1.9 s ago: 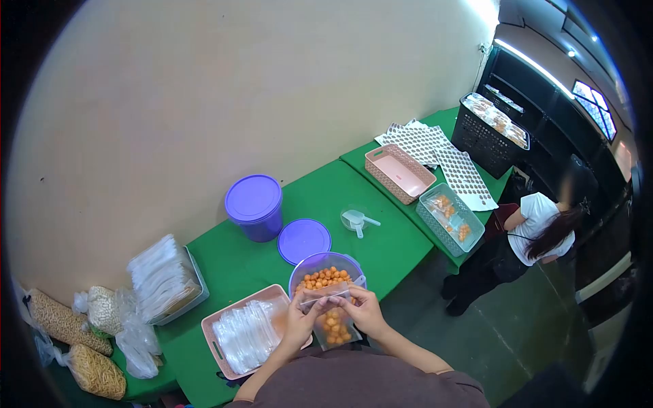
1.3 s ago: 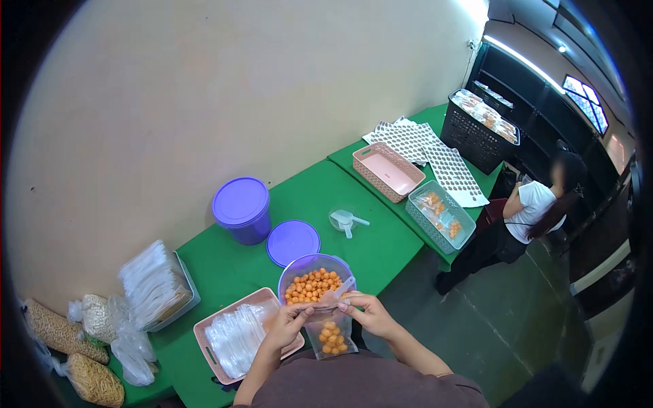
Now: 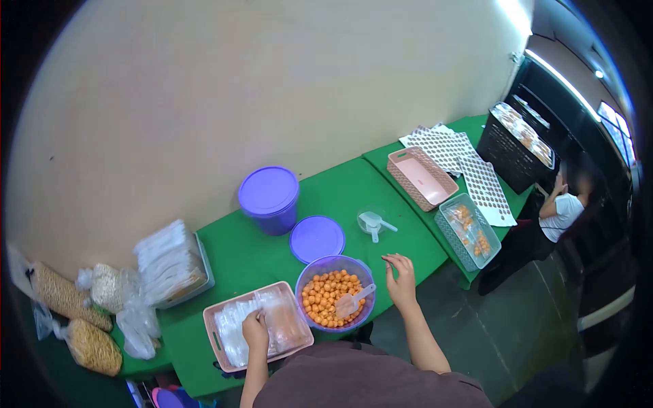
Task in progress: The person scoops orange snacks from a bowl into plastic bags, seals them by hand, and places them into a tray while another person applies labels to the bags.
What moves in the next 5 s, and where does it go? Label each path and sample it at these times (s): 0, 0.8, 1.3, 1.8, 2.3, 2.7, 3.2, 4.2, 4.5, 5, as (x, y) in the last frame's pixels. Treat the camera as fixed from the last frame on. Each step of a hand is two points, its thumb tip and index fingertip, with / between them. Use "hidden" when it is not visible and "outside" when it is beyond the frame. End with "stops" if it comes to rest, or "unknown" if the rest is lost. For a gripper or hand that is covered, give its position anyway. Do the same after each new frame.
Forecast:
clear plastic scoop: (352, 302) (352, 302) (352, 302) (352, 302) (352, 302) (352, 302) (352, 302) (329, 300) (334, 304) (340, 286)
clear zip snack bag: (278, 318) (298, 318) (305, 332) (332, 314) (314, 312) (307, 309) (314, 321) (282, 344) (294, 327) (301, 314)
left hand: (262, 314)/(261, 313) (299, 332)/(294, 324) (305, 330)/(288, 331) (336, 319)/(319, 301) (313, 314)/(293, 308) (289, 322)/(262, 308) (281, 324)/(264, 314) (294, 333)/(248, 326) (304, 323)/(274, 307) (310, 318)/(288, 296)
right hand: (388, 267)/(384, 260) (314, 314)/(308, 301) (326, 300)/(319, 295) (336, 318)/(316, 298) (332, 327)/(309, 281) (328, 294)/(319, 276) (328, 307)/(320, 298) (334, 294)/(331, 292) (337, 296)/(338, 294) (348, 276)/(348, 275)

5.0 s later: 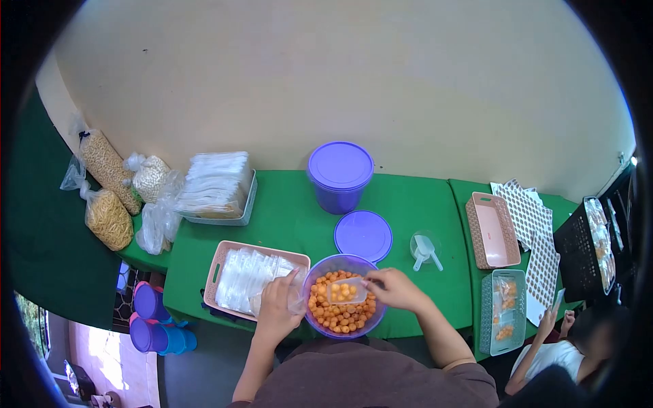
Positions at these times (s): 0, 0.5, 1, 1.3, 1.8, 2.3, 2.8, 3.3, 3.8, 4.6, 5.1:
clear plastic scoop: (348, 291) (362, 286) (364, 281) (344, 305) (343, 298) (357, 286) (343, 309) (350, 290) (361, 288) (342, 307) (340, 308)
clear zip snack bag: (297, 295) (338, 296) (322, 298) (293, 292) (295, 293) (326, 300) (307, 298) (304, 295) (323, 299) (284, 308) (286, 307)
left hand: (304, 304)/(296, 271) (346, 309)/(339, 269) (335, 302)/(312, 270) (313, 291)/(286, 265) (310, 292)/(289, 266) (334, 306)/(326, 272) (319, 298)/(303, 269) (316, 296)/(300, 268) (331, 306)/(323, 275) (263, 297)/(253, 268) (271, 296)/(261, 267)
right hand: (366, 286)/(367, 286) (376, 279)/(373, 260) (393, 272)/(386, 254) (354, 285)/(349, 279) (363, 270)/(356, 268) (375, 281)/(375, 262) (347, 290)/(342, 285) (376, 260)/(365, 259) (387, 280)/(387, 261) (349, 286)/(347, 283) (343, 293)/(342, 288)

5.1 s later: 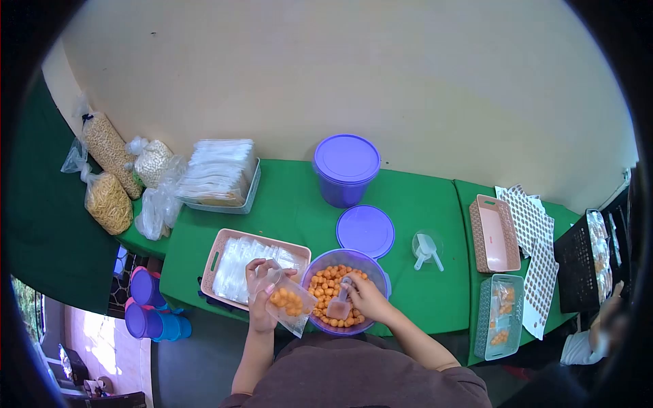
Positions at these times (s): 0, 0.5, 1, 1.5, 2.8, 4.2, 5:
clear plastic scoop: (340, 304) (342, 306) (342, 308) (351, 284) (360, 277) stops
clear zip snack bag: (286, 301) (286, 301) (285, 301) (292, 304) (333, 301) (517, 266) (504, 299)
clear zip snack bag: hidden hidden hidden hidden hidden (285, 275) (266, 262)
left hand: (271, 288)/(262, 258) (275, 288)/(266, 259) (272, 287)/(262, 258) (288, 291)/(278, 260) (323, 290)/(319, 278) (276, 285)/(268, 269) (257, 278)/(257, 278)
right hand: (344, 288)/(343, 283) (345, 290)/(345, 286) (354, 279)/(349, 277) (381, 254)/(371, 255) (339, 290)/(341, 279) (521, 274)/(522, 268) (409, 259)/(412, 247)

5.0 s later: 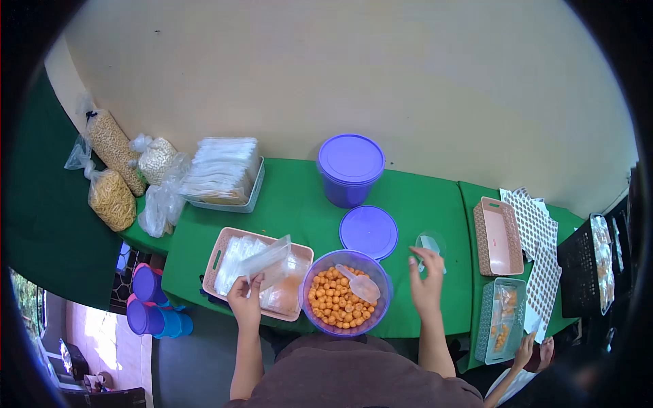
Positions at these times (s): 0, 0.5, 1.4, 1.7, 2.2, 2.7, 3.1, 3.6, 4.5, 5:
clear plastic scoop: (361, 286) (361, 286) (361, 286) (361, 286) (361, 286) (361, 286) (361, 286) (359, 287) (348, 289) (350, 283)
clear zip snack bag: (267, 262) (338, 299) (335, 288) (330, 294) (348, 300) (353, 304) (339, 311) (252, 293) (322, 288) (285, 287)
left hand: (259, 277)/(258, 278) (336, 298)/(328, 271) (337, 309)/(333, 309) (338, 318)/(345, 317) (356, 324)/(354, 284) (354, 323)/(354, 280) (352, 318)/(347, 301) (255, 287)/(241, 281) (333, 298)/(319, 271) (294, 285)/(285, 276)
right hand: (411, 262)/(415, 250) (352, 300)/(353, 289) (347, 308)/(355, 294) (350, 309)/(349, 294) (343, 320)/(349, 275) (362, 305)/(362, 262) (355, 308)/(357, 265) (349, 274)/(345, 256) (346, 296)/(346, 277) (342, 273)/(337, 267)

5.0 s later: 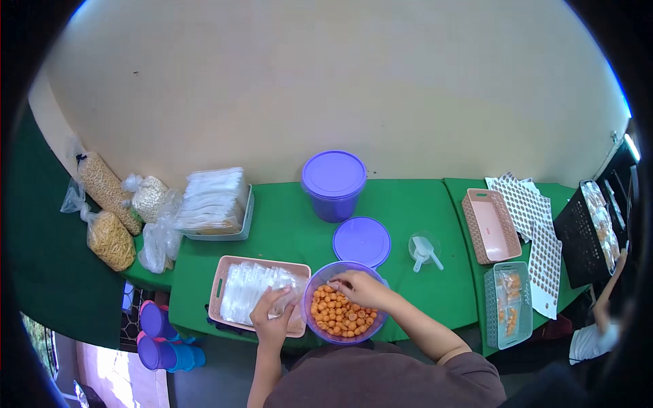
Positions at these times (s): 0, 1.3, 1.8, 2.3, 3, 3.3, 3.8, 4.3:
clear plastic scoop: (345, 290) (336, 296) (333, 302) (349, 292) (370, 281) (370, 282) (389, 281) (380, 289)
clear zip snack bag: (285, 303) (282, 318) (290, 314) (293, 309) (346, 309) (347, 308) (352, 311) (340, 293)
left hand: (294, 300)/(284, 292) (295, 318)/(277, 294) (303, 315)/(288, 292) (305, 311)/(290, 287) (363, 328)/(342, 275) (365, 320)/(343, 272) (365, 323)/(354, 286) (354, 298)/(341, 276)
right hand: (337, 283)/(333, 279) (340, 286)/(343, 286) (339, 279)/(338, 283) (372, 261)/(369, 265) (403, 249)/(407, 249) (398, 269)/(407, 265) (423, 250)/(424, 252) (394, 278)/(397, 274)

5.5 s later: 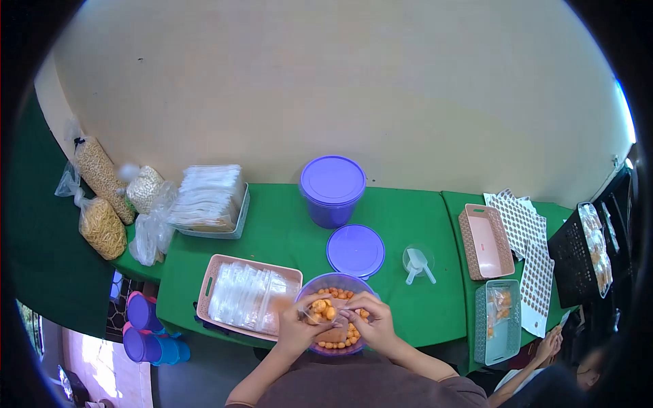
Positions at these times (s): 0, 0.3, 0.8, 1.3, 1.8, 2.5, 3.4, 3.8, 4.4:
clear zip snack bag: (329, 316) (337, 309) (333, 314) (333, 316) (339, 320) (342, 326) (494, 337) stops
clear zip snack bag: hidden hidden hidden hidden hidden hidden (272, 302) (319, 307) (313, 321)
left hand: (339, 325)/(327, 296) (341, 324)/(333, 294) (328, 311)/(331, 304) (332, 312)/(335, 307) (339, 319)/(341, 307) (322, 307)/(330, 307) (255, 302)/(256, 297) (298, 323)/(299, 316) (312, 320)/(308, 310)
right hand: (344, 313)/(345, 310) (362, 294)/(364, 293) (350, 303)/(350, 301) (343, 310)/(342, 306) (355, 311)/(349, 307) (364, 307)/(357, 308) (429, 289)/(442, 272) (339, 312)/(333, 298) (326, 326)/(333, 326)

